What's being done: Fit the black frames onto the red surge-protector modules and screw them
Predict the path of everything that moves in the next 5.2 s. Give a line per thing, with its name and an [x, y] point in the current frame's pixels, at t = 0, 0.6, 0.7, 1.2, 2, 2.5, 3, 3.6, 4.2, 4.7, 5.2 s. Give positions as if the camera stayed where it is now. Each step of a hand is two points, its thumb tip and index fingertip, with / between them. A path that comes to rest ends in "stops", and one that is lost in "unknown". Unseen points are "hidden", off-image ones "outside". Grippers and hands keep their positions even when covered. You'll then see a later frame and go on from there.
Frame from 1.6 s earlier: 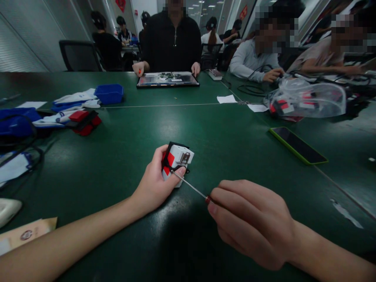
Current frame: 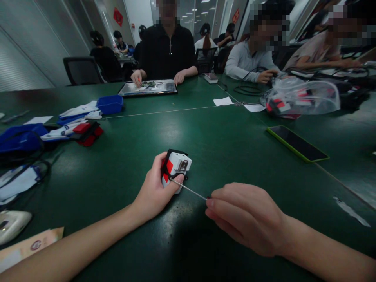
grey and red surge-protector module with black frame: [176, 169] [113, 159] [88, 161] [51, 156] [67, 154] stops
small screwdriver: [205, 199] [200, 185] [199, 186] [198, 185] [199, 187] [202, 187] [213, 165] [216, 158] stops
black rectangular plastic frame: [88, 132] [88, 132] [88, 132] [88, 132] hidden hidden [88, 109] [191, 185] [195, 191] [192, 194] [203, 185]
red surge-protector module: [89, 135] [89, 135] [89, 135] [89, 135] [89, 135] [89, 135] [89, 135] [89, 135] [89, 135] [88, 134] [147, 150]
left hand: [183, 174]/[174, 155] [119, 164]/[113, 148] [96, 162]/[88, 154] [78, 163]/[61, 164] [103, 125]/[85, 114] unknown
right hand: [214, 213]/[206, 207] [201, 190]/[195, 189] [201, 191]/[195, 190] [199, 189]/[195, 189] [200, 192]/[195, 191] [201, 194]/[196, 193] [214, 174]/[209, 169] [214, 174]/[210, 164] [214, 175]/[213, 166] [207, 184]/[201, 183] [213, 175]/[207, 176]

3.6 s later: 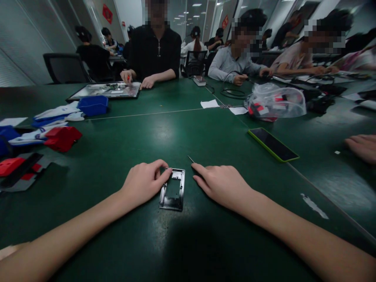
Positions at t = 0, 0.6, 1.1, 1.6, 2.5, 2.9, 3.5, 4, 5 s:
black rectangular plastic frame: [173, 190] [176, 195] [173, 199] [183, 189] [184, 189] [184, 189] [185, 190] [182, 189] [189, 192]
red surge-protector module: [63, 139] [63, 139] [65, 138] [128, 155] [162, 186] [162, 186] [167, 190] [167, 191] [171, 204]
small black metal bracket with screw: hidden hidden hidden [66, 144] [74, 144] [117, 171] hidden hidden [131, 187]
left hand: [172, 171]/[167, 174] [85, 129]/[68, 122] [68, 134]/[60, 124] [130, 151]/[129, 141] [83, 146]/[71, 155] [118, 169]/[112, 173] [162, 198]/[169, 169] [165, 199]/[168, 176] [162, 217]/[173, 186]
right hand: [196, 177]/[193, 167] [195, 178]/[195, 169] [186, 189]/[182, 187] [192, 179]/[188, 180] [189, 184]/[187, 182] [189, 186]/[186, 183] [188, 186]/[186, 183] [188, 186]/[185, 184] [191, 184]/[182, 180]

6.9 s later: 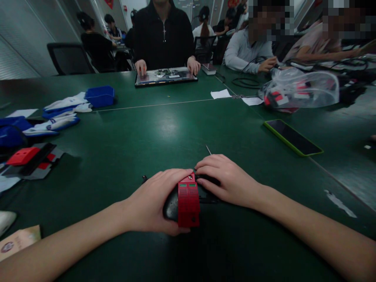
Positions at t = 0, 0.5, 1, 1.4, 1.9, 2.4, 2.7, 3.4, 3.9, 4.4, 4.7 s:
black rectangular plastic frame: [205, 188] [204, 187] [204, 184] [202, 175] [205, 162] [216, 181] [205, 189] [188, 192] [191, 190] stops
red surge-protector module: [189, 201] [188, 197] [190, 198] [190, 193] [189, 193] [188, 188] [187, 192] [187, 187] [187, 185] [189, 184] [191, 186]
left hand: [183, 233]/[193, 174] [184, 230]/[193, 171] [185, 228]/[194, 173] [183, 214]/[195, 175] [181, 210]/[193, 176] [186, 217]/[189, 170] [186, 218]/[187, 165] [182, 233]/[183, 158] [183, 217]/[182, 158] [185, 217]/[185, 163] [185, 219]/[187, 162]
right hand: [199, 180]/[195, 178] [198, 179]/[194, 177] [199, 176]/[193, 174] [203, 171]/[193, 166] [215, 161]/[205, 156] [219, 181]/[204, 178] [223, 198]/[203, 192] [191, 213]/[182, 190] [190, 221]/[183, 184] [190, 206]/[185, 172] [192, 201]/[186, 176]

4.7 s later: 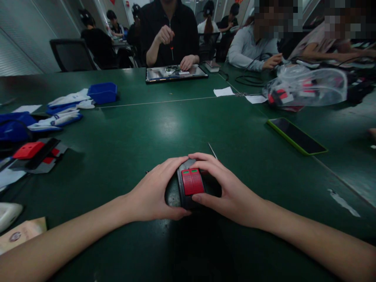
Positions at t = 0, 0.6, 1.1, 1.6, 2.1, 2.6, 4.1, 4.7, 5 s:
black rectangular plastic frame: [192, 185] [191, 180] [191, 179] [190, 170] [188, 168] [177, 158] [170, 148] [183, 158] [183, 158]
red surge-protector module: [193, 182] [194, 182] [194, 182] [193, 180] [188, 168] [182, 158] [173, 159] [185, 170] [184, 170]
small black metal bracket with screw: [147, 172] [147, 172] [147, 172] [147, 172] hidden hidden hidden [177, 207] [177, 211]
left hand: [187, 214]/[189, 158] [185, 205]/[194, 163] [186, 203]/[194, 166] [180, 196]/[194, 173] [183, 194]/[187, 177] [168, 168]/[173, 159] [179, 168]/[170, 144] [185, 185]/[186, 155] [184, 184]/[185, 154]
right hand: [194, 196]/[188, 172] [196, 194]/[190, 170] [196, 197]/[192, 168] [194, 196]/[196, 151] [199, 184]/[197, 148] [201, 177]/[191, 157] [181, 231]/[160, 213] [187, 211]/[183, 211] [185, 228]/[180, 222]

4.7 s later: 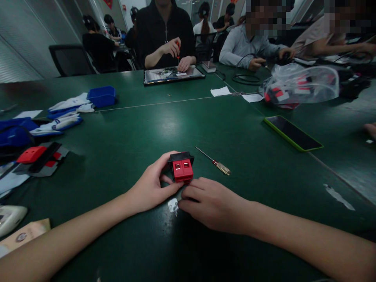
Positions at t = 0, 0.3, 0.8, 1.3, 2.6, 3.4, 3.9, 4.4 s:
small black metal bracket with screw: [176, 205] [176, 209] [183, 200] [186, 197] [188, 205] [188, 198] [184, 194] [182, 188]
left hand: [183, 184]/[183, 155] [182, 183]/[183, 154] [181, 186]/[176, 148] [174, 197]/[170, 183] [174, 209]/[185, 208] [178, 202]/[186, 199] [177, 194]/[166, 201] [175, 189]/[168, 194]
right hand: [186, 209]/[182, 209] [184, 225]/[179, 220] [192, 207]/[188, 208] [197, 206]/[196, 204] [201, 203]/[198, 203] [197, 200]/[190, 199] [195, 197]/[188, 196] [191, 192]/[184, 190]

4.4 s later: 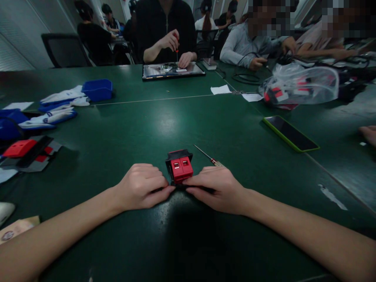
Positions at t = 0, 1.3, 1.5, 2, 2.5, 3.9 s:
small black metal bracket with screw: [179, 186] [184, 180] [183, 179] [183, 178] [182, 179] [173, 188]
left hand: [172, 187]/[164, 192] [174, 182]/[176, 152] [174, 182]/[175, 152] [174, 183]/[174, 151] [174, 183]/[175, 149] [187, 186]/[178, 156]
right hand: [189, 190]/[182, 188] [193, 182]/[192, 177] [192, 180]/[193, 178] [195, 179]/[192, 179] [191, 178]/[188, 154] [183, 188]/[184, 168]

